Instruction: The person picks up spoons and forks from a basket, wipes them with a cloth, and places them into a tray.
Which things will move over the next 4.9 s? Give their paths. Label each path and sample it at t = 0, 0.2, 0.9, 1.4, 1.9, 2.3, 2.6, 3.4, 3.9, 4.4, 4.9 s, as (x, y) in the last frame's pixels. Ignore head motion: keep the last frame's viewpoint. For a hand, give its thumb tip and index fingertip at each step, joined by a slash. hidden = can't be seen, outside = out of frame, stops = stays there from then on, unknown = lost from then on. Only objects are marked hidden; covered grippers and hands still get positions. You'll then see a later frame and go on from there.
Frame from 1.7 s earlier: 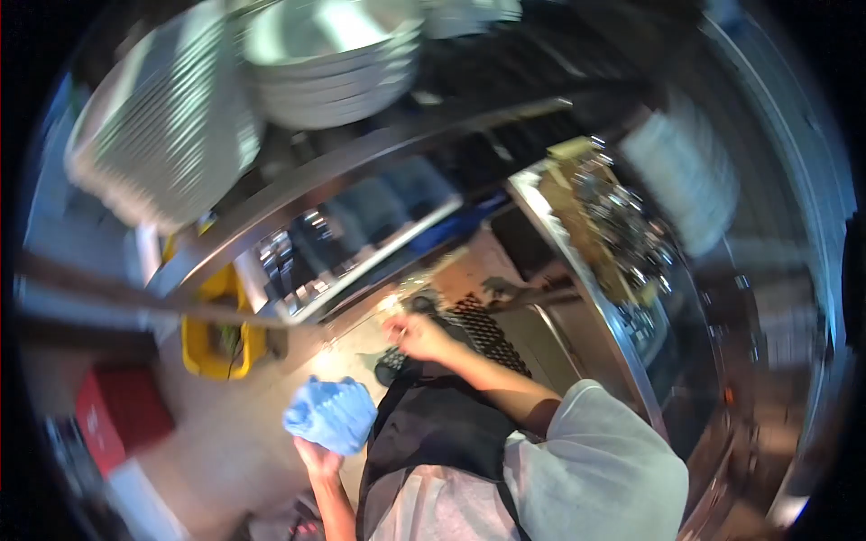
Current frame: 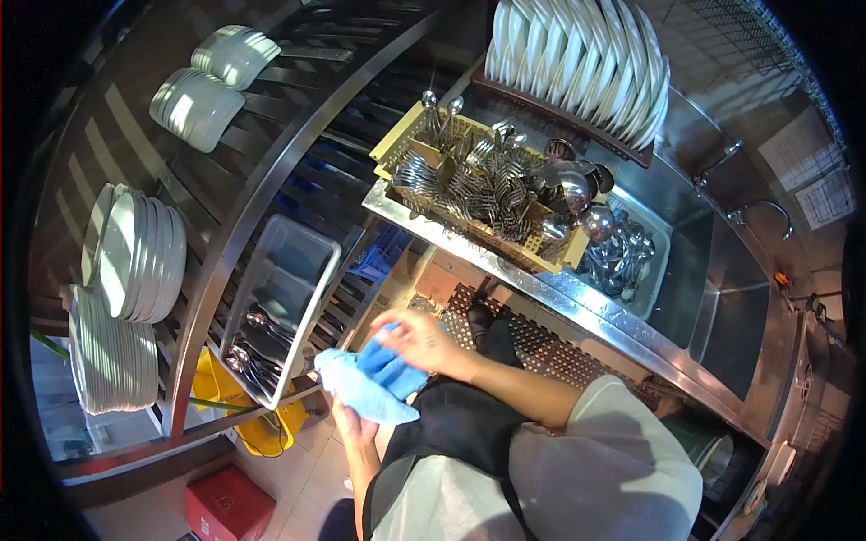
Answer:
blue cloth: (372, 379) (352, 388) (339, 399) (345, 393) (346, 394) (348, 392) (345, 395) (350, 386) stops
bunch of metal forks: hidden hidden (511, 236) (509, 231) (511, 230) (515, 227) (515, 222) (505, 222) (496, 223) (502, 215) (489, 215)
left hand: (330, 381)/(352, 359) (367, 387)/(360, 361) (289, 384)/(334, 356) (291, 379)/(332, 352) (293, 386)/(328, 359) (297, 389)/(327, 363) (297, 395)/(324, 369) (306, 390)/(327, 368) stops
right hand: (387, 334)/(383, 320) (497, 265)/(526, 244) (487, 239)/(520, 233) (501, 236)/(512, 218) (494, 228)/(513, 225) (502, 223)/(518, 223) (506, 218)/(514, 214) (506, 231)/(507, 213) (482, 231)/(499, 200) (479, 221)/(496, 197) (479, 221)/(486, 193)

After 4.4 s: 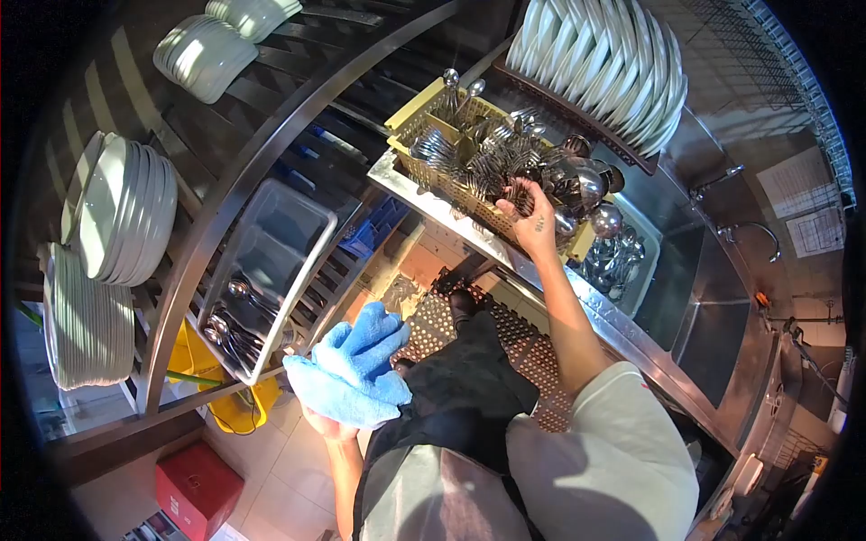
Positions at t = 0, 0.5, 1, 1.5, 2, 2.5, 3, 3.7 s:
blue cloth: (350, 368) (355, 366) (358, 374) (356, 376) (354, 377) (332, 386) (289, 394) (343, 385)
bunch of metal forks: (520, 200) (509, 199) (510, 197) (513, 193) (523, 200) (545, 177) (506, 231) (323, 331)
right hand: (497, 203)/(515, 183) (498, 203)/(508, 177) (495, 202)/(510, 177) (496, 198)/(510, 177) (505, 196)/(519, 179) (539, 164)/(555, 132) (511, 190)/(498, 127) (308, 330)/(296, 319)

